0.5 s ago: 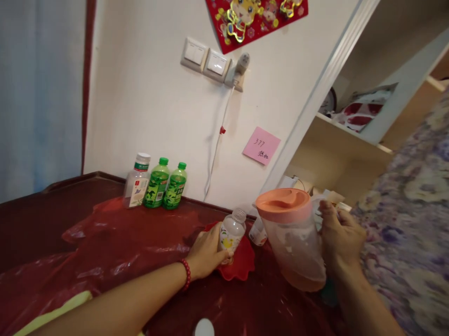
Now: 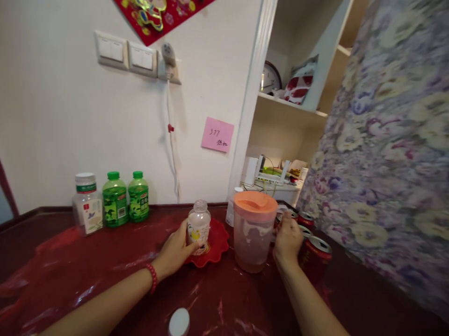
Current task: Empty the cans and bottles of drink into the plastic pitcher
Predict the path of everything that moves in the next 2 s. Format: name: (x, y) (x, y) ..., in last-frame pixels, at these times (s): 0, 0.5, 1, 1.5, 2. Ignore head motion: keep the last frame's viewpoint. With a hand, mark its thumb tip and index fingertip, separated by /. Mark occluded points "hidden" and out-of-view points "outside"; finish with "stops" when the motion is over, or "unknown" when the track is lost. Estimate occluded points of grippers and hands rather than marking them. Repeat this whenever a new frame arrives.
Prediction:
left hand: (201, 240)/(195, 222) (202, 251)/(194, 217) (158, 265)/(152, 243) (142, 281)/(138, 260) (144, 286)/(140, 265)
right hand: (288, 212)/(282, 227) (301, 230)/(297, 229) (262, 326)/outside (258, 329)/outside (258, 328)/outside

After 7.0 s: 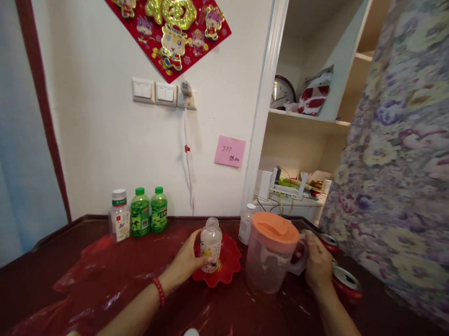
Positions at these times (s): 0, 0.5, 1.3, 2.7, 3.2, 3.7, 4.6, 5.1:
clear bottle with yellow-and-white label: (210, 246) (212, 245) (211, 246) (206, 247) (204, 247) (202, 247) (202, 243) (207, 243)
white bottle cap: (191, 333) (191, 333) (191, 333) (213, 226) (211, 226) (207, 226) (206, 222) (209, 220)
left hand: (213, 257)/(204, 229) (215, 258)/(211, 237) (214, 261)/(211, 238) (212, 266)/(212, 244) unknown
right hand: (307, 234)/(299, 241) (307, 240)/(300, 244) (308, 241)/(309, 243) (216, 227)/(213, 217) (211, 226)/(211, 219) stops

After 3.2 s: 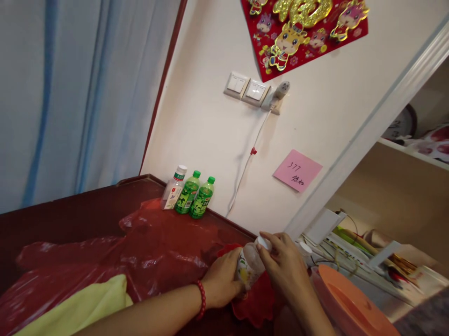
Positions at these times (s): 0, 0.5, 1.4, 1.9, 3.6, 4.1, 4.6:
clear bottle with yellow-and-white label: (252, 264) (252, 264) (252, 262) (253, 264) (291, 236) (281, 240) (293, 239)
white bottle cap: (263, 244) (263, 243) (264, 240) (268, 241) (283, 205) (280, 219) (285, 222)

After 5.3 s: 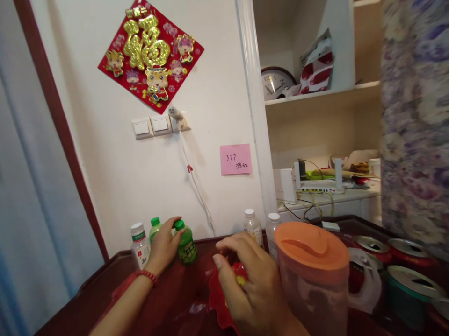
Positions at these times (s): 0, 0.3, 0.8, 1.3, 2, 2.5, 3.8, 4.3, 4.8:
green plastic tea bottle: (185, 244) (199, 258) (210, 263) (207, 252) (195, 250) (194, 249) (195, 249) (227, 270) (230, 270)
green bottle cap: (179, 225) (188, 230) (217, 260) (226, 245) (222, 248) (223, 246) outside hidden hidden
left hand: (182, 227)/(180, 217) (191, 235)/(185, 222) (201, 265)/(207, 235) (202, 261)/(208, 233) (190, 263)/(205, 231) (188, 265)/(205, 231) (199, 245)/(193, 223) (230, 273)/(224, 244) unknown
right hand: (228, 255)/(217, 252) (219, 258)/(210, 248) (217, 269)/(208, 256) (227, 246)/(222, 236) (228, 253)/(215, 243) (227, 255)/(219, 236) (197, 323)/(198, 320) unknown

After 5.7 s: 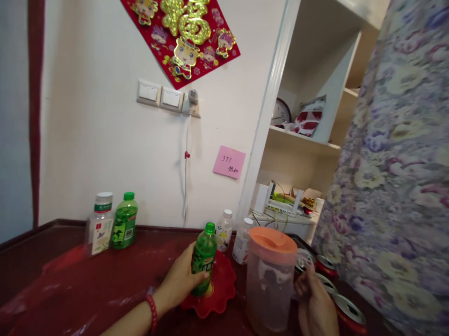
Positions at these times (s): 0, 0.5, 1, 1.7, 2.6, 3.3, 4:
clear plastic pitcher with orange lid: (270, 278) (274, 265) (263, 242) (260, 231) (255, 227) stops
left hand: (205, 272)/(206, 242) (203, 278)/(206, 244) (203, 281)/(206, 245) stops
right hand: (308, 266)/(307, 286) (296, 229)/(300, 242) (273, 199)/(275, 212) (260, 190)/(271, 206) (249, 187)/(262, 201) (245, 184)/(263, 200) (245, 185)/(263, 199)

